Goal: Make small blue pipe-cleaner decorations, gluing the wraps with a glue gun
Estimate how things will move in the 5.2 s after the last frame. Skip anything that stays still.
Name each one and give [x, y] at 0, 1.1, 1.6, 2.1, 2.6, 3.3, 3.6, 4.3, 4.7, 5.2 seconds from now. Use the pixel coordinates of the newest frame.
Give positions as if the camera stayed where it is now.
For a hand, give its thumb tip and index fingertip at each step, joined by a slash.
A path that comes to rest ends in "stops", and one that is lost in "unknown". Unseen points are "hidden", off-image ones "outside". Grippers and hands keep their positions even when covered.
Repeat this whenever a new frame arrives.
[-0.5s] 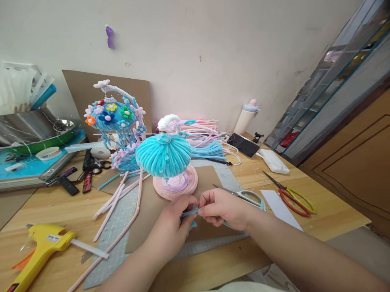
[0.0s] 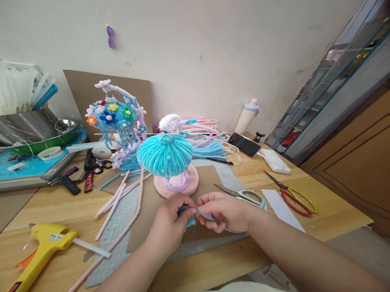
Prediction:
small blue pipe-cleaner decoration with trailing stem: [189, 216] [188, 225] [189, 225] [191, 226] [191, 229] [190, 211] [192, 213] [189, 211] [188, 213] [195, 223]
left hand: [193, 208]/[195, 213] [194, 219]/[195, 223] [194, 218]/[195, 223] [196, 219]/[199, 223] [199, 222]/[199, 227] [198, 210]/[197, 203] [201, 210]/[195, 207] [195, 204]/[188, 207] [197, 212]/[192, 211] [204, 219]/[198, 215]
right hand: [199, 213]/[202, 213] [204, 223]/[210, 230] [204, 222]/[210, 222] [205, 220]/[208, 225] [206, 226]/[213, 227] [205, 203]/[213, 211] [203, 205]/[206, 212] [202, 213]/[201, 221] [202, 218]/[202, 223] [197, 209]/[202, 210]

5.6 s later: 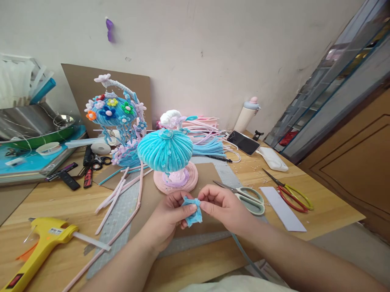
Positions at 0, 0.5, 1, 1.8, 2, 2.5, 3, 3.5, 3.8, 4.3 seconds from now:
left hand: [199, 204]/[192, 203] [198, 203]/[192, 201] [199, 204]/[193, 203] [194, 201]/[189, 202] [194, 200]/[189, 202] [199, 208]/[200, 201] [203, 206]/[197, 208] [202, 216]/[205, 220] [198, 217]/[204, 221] [196, 218]/[203, 222]
right hand: [197, 203]/[200, 203] [200, 202]/[189, 196] [200, 200]/[195, 202] [205, 212]/[203, 218] [207, 210]/[205, 215] [207, 207]/[207, 212] [205, 208]/[207, 214] [205, 214]/[210, 219] stops

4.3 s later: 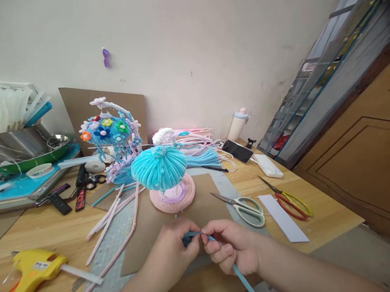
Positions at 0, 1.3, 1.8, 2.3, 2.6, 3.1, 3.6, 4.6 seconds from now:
left hand: [196, 237]/[203, 241] [194, 242]/[197, 244] [197, 243]/[198, 248] [195, 241]/[195, 242] [195, 243]/[197, 247] [191, 237]/[192, 241] [201, 234]/[200, 240] [202, 238]/[201, 243]
right hand: [205, 234]/[207, 238] [211, 244]/[207, 246] [207, 242]/[213, 248] [213, 241]/[210, 248] [208, 242]/[213, 251] [210, 241]/[209, 242] [211, 238]/[211, 246] [210, 243]/[212, 246]

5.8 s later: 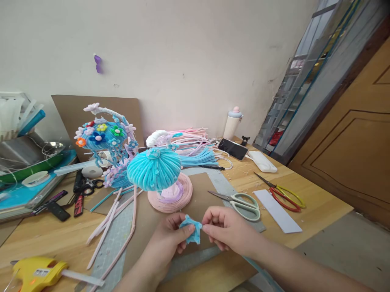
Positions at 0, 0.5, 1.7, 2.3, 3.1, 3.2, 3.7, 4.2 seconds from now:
left hand: [198, 224]/[192, 229] [194, 217]/[187, 222] [198, 229]/[197, 231] [198, 224]/[194, 226] [193, 219]/[190, 219] [192, 219]/[189, 221] stops
right hand: [201, 228]/[205, 229] [196, 228]/[198, 229] [202, 226]/[205, 229] [196, 222]/[197, 224] [193, 221]/[192, 230] [193, 221]/[193, 231] [192, 218]/[192, 227] [195, 222]/[192, 225]

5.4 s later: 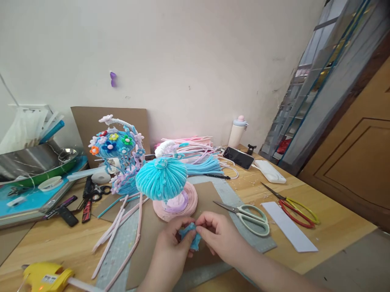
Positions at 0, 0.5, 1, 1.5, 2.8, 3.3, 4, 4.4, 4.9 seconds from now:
small blue pipe-cleaner decoration with trailing stem: [191, 235] [188, 232] [192, 242] [198, 249] [190, 235] [195, 241] [190, 238] [184, 232] [187, 229]
left hand: [199, 228]/[196, 224] [194, 222]/[187, 223] [198, 231]/[196, 231] [204, 245]/[208, 249] [194, 229]/[194, 227] [202, 235]/[200, 234] [193, 233]/[196, 235] [190, 222]/[188, 226] [190, 222]/[189, 222]
right hand: [196, 228]/[198, 231] [195, 229]/[200, 232] [203, 251]/[206, 257] [209, 260]/[212, 253] [199, 233]/[202, 231] [204, 233]/[206, 229] [199, 234]/[198, 234] [194, 228]/[192, 228] [192, 229]/[195, 231]

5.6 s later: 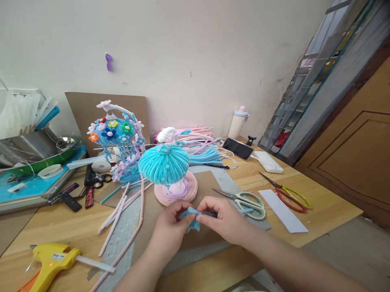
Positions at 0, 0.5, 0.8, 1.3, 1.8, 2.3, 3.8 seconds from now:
small blue pipe-cleaner decoration with trailing stem: [191, 218] [188, 215] [191, 220] [188, 215] stops
left hand: [197, 211]/[195, 211] [191, 208]/[189, 214] [194, 218]/[197, 221] [192, 207]/[188, 210] [195, 208]/[190, 210] [189, 204]/[184, 208] [192, 209]/[185, 211]
right hand: [197, 216]/[197, 216] [202, 218]/[202, 225] [203, 216]/[202, 219] [197, 215]/[194, 217] stops

